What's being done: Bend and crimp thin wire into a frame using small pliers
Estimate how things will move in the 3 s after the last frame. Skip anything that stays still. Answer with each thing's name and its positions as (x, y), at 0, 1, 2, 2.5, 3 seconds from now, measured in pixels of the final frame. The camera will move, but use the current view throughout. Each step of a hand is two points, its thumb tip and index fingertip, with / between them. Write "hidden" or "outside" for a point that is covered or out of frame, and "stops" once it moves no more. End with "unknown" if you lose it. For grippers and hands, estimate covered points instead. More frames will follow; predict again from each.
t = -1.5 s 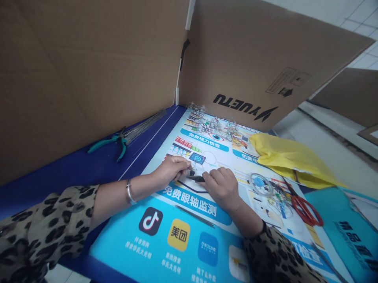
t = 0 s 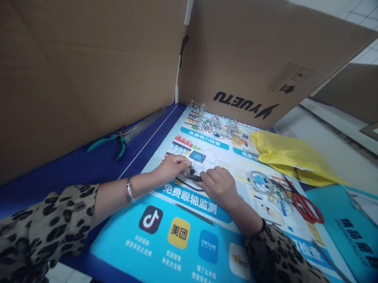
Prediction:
right hand: (196, 183)/(203, 180) (196, 183)/(202, 178) (195, 183)/(199, 180) (194, 184)/(200, 184) (194, 185)/(201, 187)

